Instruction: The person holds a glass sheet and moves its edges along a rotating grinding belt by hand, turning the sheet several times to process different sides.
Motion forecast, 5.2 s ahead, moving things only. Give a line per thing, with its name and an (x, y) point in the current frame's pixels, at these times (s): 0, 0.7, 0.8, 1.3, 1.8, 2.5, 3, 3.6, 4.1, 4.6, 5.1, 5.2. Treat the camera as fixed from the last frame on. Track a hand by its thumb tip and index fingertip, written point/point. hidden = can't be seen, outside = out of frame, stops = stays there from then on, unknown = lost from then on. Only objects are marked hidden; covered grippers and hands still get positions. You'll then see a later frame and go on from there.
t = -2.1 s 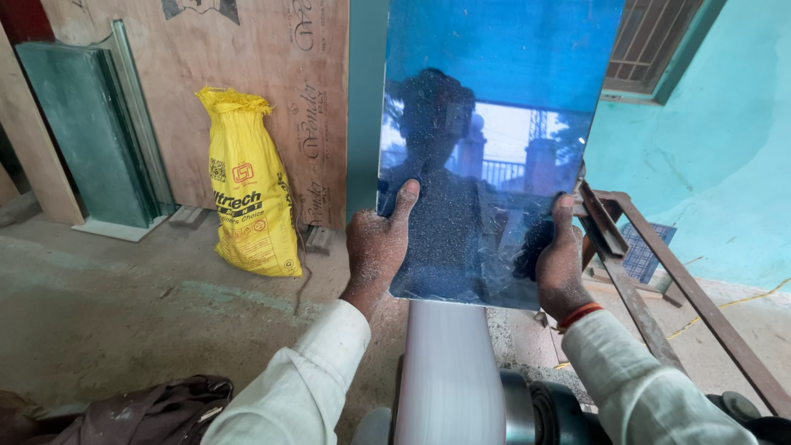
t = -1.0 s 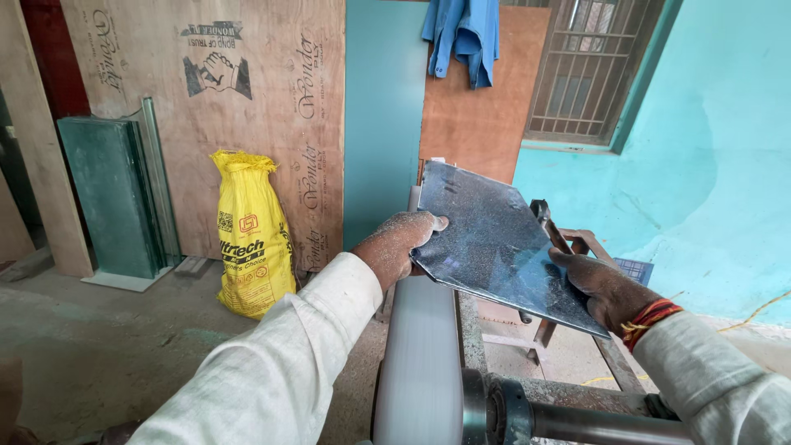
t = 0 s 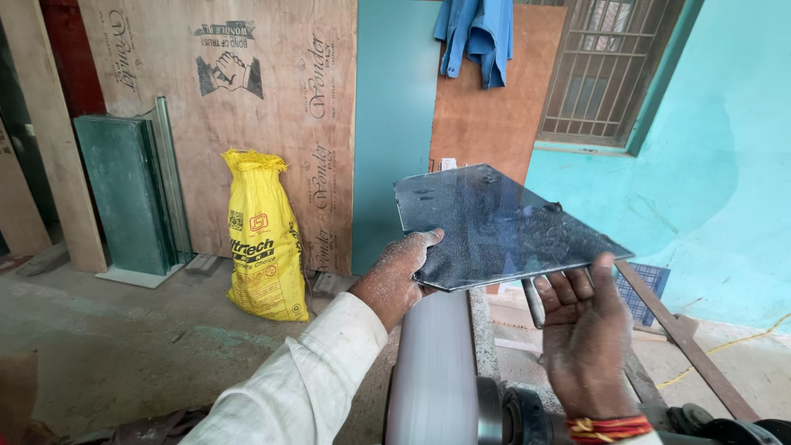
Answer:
blue tinted glass sheet: (497, 230) (487, 212) (487, 209) (474, 177) (477, 149) (406, 185) (398, 191) (399, 197) (417, 203) (445, 210) (471, 207) (472, 207)
left hand: (438, 231)/(439, 234) (430, 216)/(436, 219) (429, 217)/(431, 221) (436, 208)/(436, 222) (412, 185)/(406, 198) (357, 215)/(348, 216) (352, 220)/(340, 226) (354, 224)/(332, 225) (372, 227)/(351, 230) (398, 235)/(370, 231) (422, 233)/(395, 231) (423, 234)/(403, 235)
right hand: (610, 256)/(578, 255) (443, 308)/(518, 246) (465, 305)/(524, 252) (664, 251)/(639, 252) (538, 173)/(538, 214) (441, 218)/(446, 217) (439, 221)/(439, 237) (440, 224)/(440, 237) (459, 231)/(458, 247) (488, 238)/(485, 259) (515, 237)/(517, 266) (517, 238)/(518, 266)

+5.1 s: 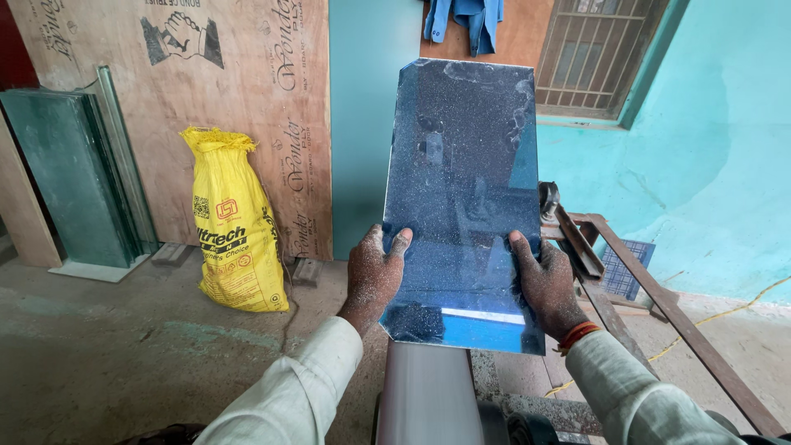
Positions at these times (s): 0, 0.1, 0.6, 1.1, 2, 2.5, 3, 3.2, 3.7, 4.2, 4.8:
blue tinted glass sheet: (463, 200) (465, 201) (457, 198) (388, 168) (441, 156) (487, 189) (439, 225) (409, 227) (373, 223) (408, 201) (474, 224)
left hand: (409, 231)/(379, 228) (410, 233)/(388, 232) (403, 225)/(373, 222) (326, 226)/(320, 233) (370, 222)/(357, 225) (423, 225)/(403, 228) (380, 242)/(357, 243) (350, 247)/(338, 256) (313, 247)/(304, 260) (348, 230)/(337, 235) (411, 241)/(391, 241)
right hand: (513, 235)/(515, 265) (515, 235)/(516, 265) (505, 232)/(511, 257) (440, 224)/(441, 243) (490, 227)/(491, 251) (540, 237)/(539, 265) (486, 241)/(486, 266) (457, 243)/(457, 267) (420, 239)/(434, 266) (460, 233)/(464, 265) (526, 246)/(529, 269)

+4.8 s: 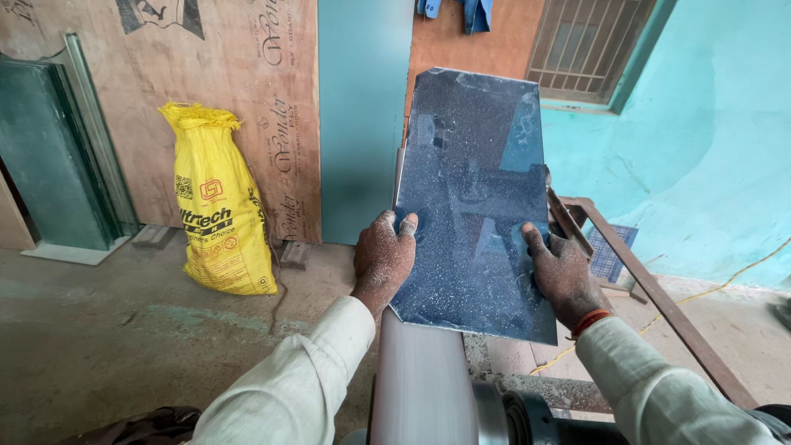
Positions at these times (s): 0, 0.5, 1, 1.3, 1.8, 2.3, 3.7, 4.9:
blue tinted glass sheet: (475, 200) (415, 213) (367, 198) (370, 170) (424, 129) (513, 143) (371, 155) (382, 194)
left hand: (411, 217)/(390, 218) (352, 230)/(342, 238) (304, 221)/(286, 224) (309, 212)/(293, 220) (355, 196)/(336, 192) (435, 186)/(411, 181) (354, 187)/(313, 202) (357, 204)/(340, 221)
right hand: (527, 223)/(529, 246) (463, 232)/(474, 248) (422, 216)/(437, 235) (430, 202)/(438, 215) (495, 191)/(489, 221) (572, 200)/(564, 231) (445, 154)/(486, 198) (445, 178)/(488, 218)

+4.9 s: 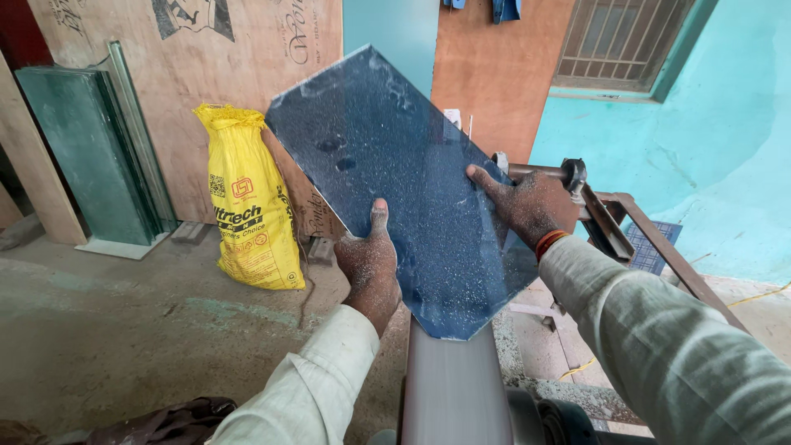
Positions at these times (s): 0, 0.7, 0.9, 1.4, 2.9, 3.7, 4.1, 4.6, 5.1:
blue tinted glass sheet: (405, 192) (408, 224) (406, 212) (402, 172) (393, 124) (476, 135) (433, 206) (348, 225) (323, 234)
left hand: (381, 202)/(363, 218) (382, 222)/(374, 247) (381, 215)/(372, 242) (386, 193)/(373, 210) (374, 162)/(354, 185) (177, 9)/(311, 56) (236, 123)/(246, 140) (190, 170)/(198, 199) (181, 188)/(168, 219)
right hand: (470, 176)/(513, 217) (460, 204)/(500, 243) (464, 193)/(498, 231) (475, 167)/(523, 210) (589, 138)/(647, 151) (633, 206)/(599, 208) (598, 221)/(591, 209) (484, 205)/(482, 206) (449, 211)/(464, 217)

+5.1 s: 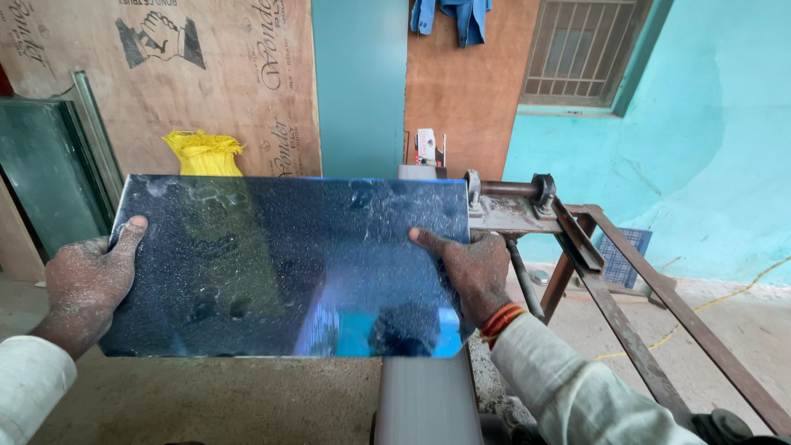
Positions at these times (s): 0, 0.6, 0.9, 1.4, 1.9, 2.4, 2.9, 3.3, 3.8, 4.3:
blue tinted glass sheet: (290, 265) (290, 257) (297, 257) (306, 254) (325, 253) (361, 253) (405, 258) (428, 259) (468, 261) (511, 267)
left hand: (137, 226)/(125, 259) (143, 217)/(133, 249) (151, 218)/(140, 249) (168, 217)/(156, 251) (195, 214)/(176, 244) (230, 210)/(218, 236) (274, 215)/(262, 247) (296, 219)/(283, 245) (335, 217)/(316, 236) (369, 223)/(357, 250)
right hand: (414, 235)/(431, 239) (418, 233)/(440, 241) (421, 233)/(443, 244) (431, 234)/(455, 248) (449, 235)/(472, 251) (480, 239)/(502, 260) (519, 242)/(536, 260) (541, 242)/(561, 255) (581, 246)/(604, 271) (621, 249)/(645, 276)

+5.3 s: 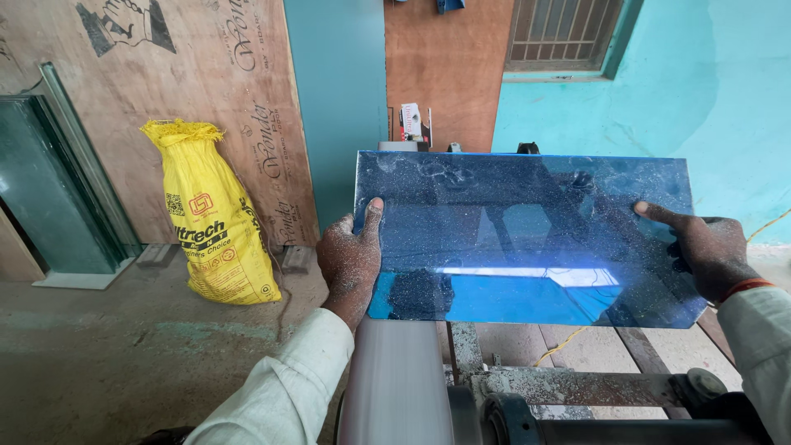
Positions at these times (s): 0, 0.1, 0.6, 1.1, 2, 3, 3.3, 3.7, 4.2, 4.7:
blue tinted glass sheet: (525, 237) (528, 236) (518, 230) (484, 218) (362, 225) (280, 223) (311, 238) (370, 241) (456, 243) (506, 236)
left hand: (380, 203)/(347, 222) (383, 202)/(350, 220) (367, 201)/(352, 232) (330, 195)/(326, 223) (212, 200)/(206, 229) (128, 198)/(122, 229) (167, 218)/(150, 244) (234, 218)/(215, 240) (320, 213)/(309, 244) (360, 211)/(342, 239)
right hand: (641, 212)/(672, 241) (644, 212)/(674, 240) (635, 202)/(662, 231) (602, 187)/(623, 215) (482, 200)/(495, 220) (404, 194)/(437, 209) (423, 206)/(447, 220) (477, 214)/(498, 235) (561, 218)/(584, 242) (613, 208)/(645, 235)

